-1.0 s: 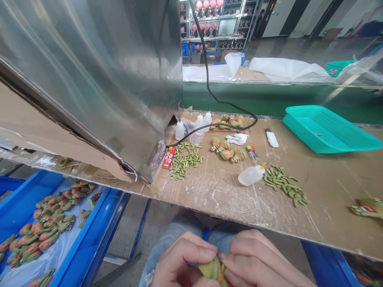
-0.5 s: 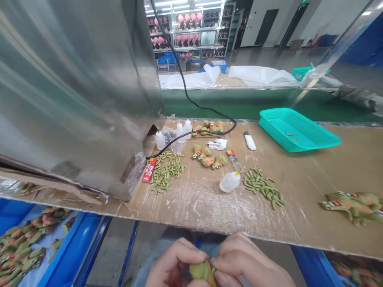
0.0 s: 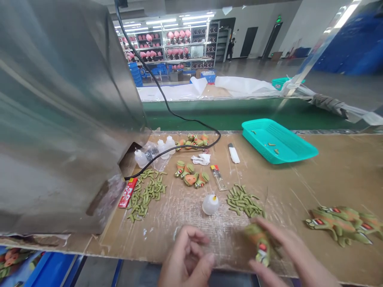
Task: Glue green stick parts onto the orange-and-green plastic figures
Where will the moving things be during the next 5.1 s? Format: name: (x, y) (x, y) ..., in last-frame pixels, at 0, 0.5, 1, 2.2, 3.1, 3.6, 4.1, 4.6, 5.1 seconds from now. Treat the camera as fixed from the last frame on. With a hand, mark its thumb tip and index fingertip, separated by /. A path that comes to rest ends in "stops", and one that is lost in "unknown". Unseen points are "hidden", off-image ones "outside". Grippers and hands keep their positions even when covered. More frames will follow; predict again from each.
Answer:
translucent glue bottle with yellow tip: (211, 204) (206, 208) (185, 231) stops
clear slim case with red-and-yellow cap: (218, 177) (218, 177) (213, 187) (189, 228) stops
left hand: (210, 250)/(203, 239) (210, 218)/(212, 200) (184, 244)/(187, 219) (183, 244)/(189, 223) stops

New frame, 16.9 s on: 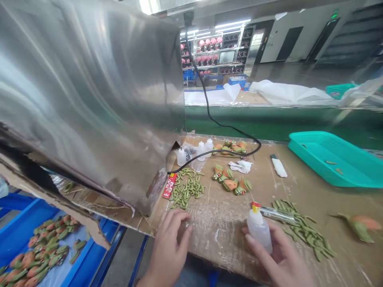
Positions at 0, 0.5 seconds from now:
translucent glue bottle with yellow tip: (259, 230) (264, 224)
left hand: (187, 226)/(192, 220) (236, 191)/(240, 181)
right hand: (248, 238)/(251, 220) (256, 228)/(262, 215)

